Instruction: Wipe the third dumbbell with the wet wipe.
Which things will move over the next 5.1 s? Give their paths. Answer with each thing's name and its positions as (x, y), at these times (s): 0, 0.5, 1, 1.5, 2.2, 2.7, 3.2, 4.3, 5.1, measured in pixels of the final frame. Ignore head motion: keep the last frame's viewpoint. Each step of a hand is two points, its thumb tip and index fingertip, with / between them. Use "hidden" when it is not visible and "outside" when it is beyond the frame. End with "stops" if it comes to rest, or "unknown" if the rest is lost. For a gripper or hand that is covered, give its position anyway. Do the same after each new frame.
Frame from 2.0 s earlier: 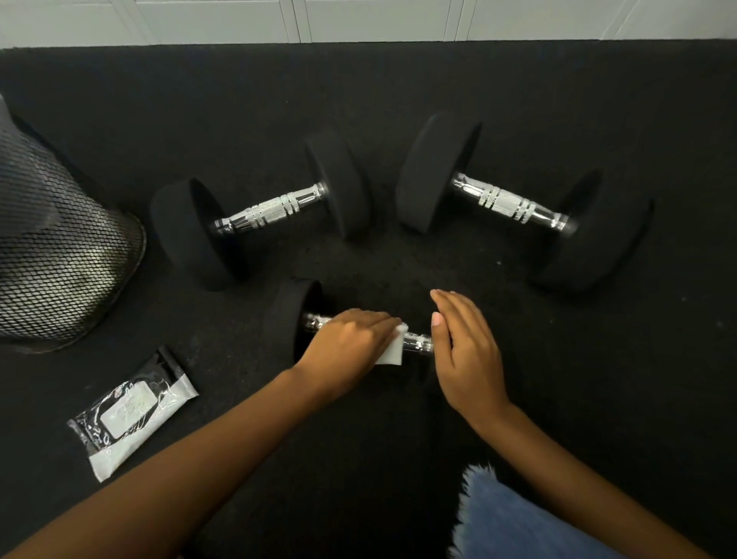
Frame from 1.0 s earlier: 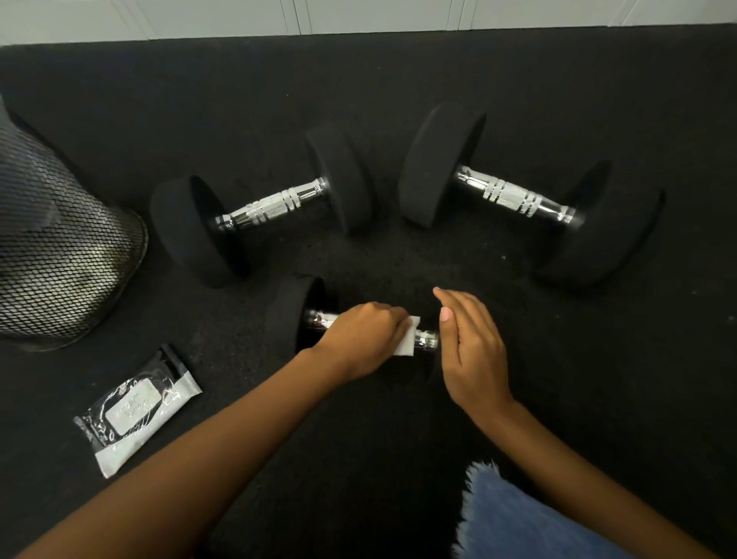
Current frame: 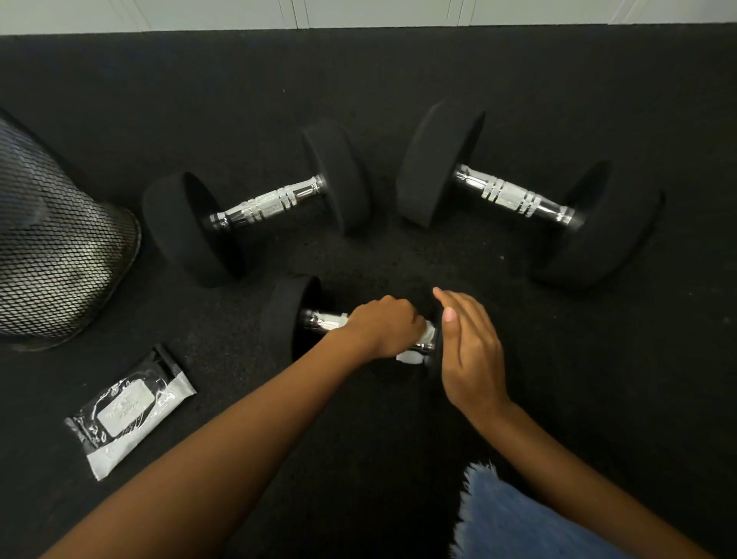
white wet wipe: (421, 339) (423, 339) (419, 342) (420, 342) (424, 344) (409, 338) (406, 337) (421, 336) (406, 332)
left hand: (421, 314)/(406, 336) (427, 313)/(413, 336) (421, 355)/(424, 320) (411, 343)/(420, 325) (416, 341)/(424, 328) (412, 319)/(406, 328) (412, 316)/(398, 338) (429, 315)/(410, 339) (410, 310)/(396, 332)

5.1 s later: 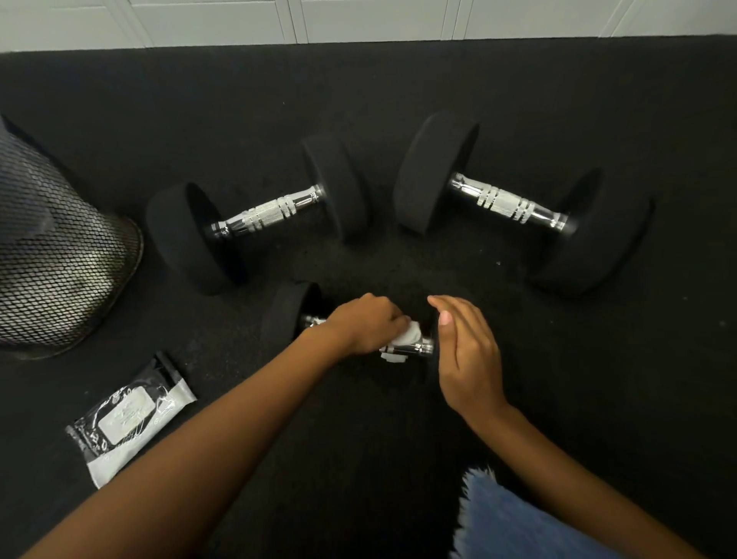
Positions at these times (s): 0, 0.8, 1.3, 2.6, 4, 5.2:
white wet wipe: (404, 338) (401, 344) (391, 343) (415, 351) (423, 355) (389, 339)
left hand: (408, 315)/(395, 338) (400, 356)/(404, 330) (394, 322)/(400, 314) (417, 337)/(419, 330) (415, 350)/(427, 334) (395, 314)/(385, 328)

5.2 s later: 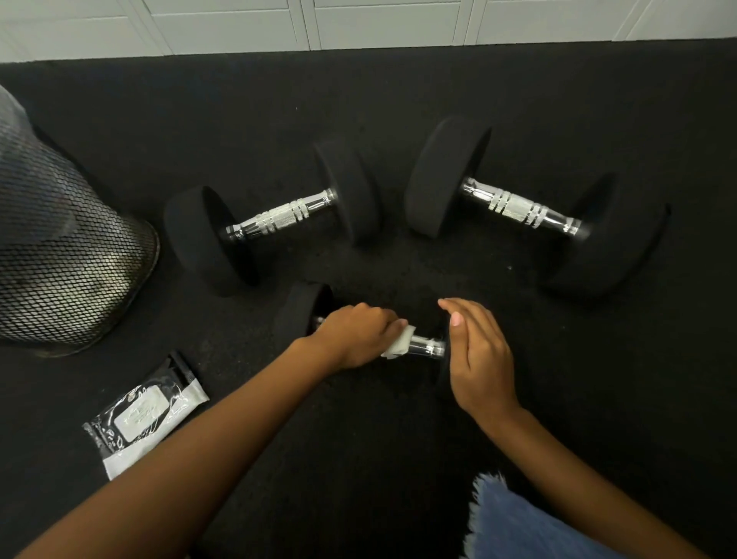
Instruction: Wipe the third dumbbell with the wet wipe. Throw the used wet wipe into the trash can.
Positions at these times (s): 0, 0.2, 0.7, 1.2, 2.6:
white wet wipe: (400, 342) (398, 339) (419, 354) (410, 330) outside
left hand: (405, 317)/(396, 332) (401, 311)/(386, 336) (426, 345)/(430, 327) (422, 329)/(424, 293) outside
right hand: (461, 312)/(444, 299) (462, 311)/(444, 298) (461, 312)/(443, 298) (455, 314)/(443, 300) outside

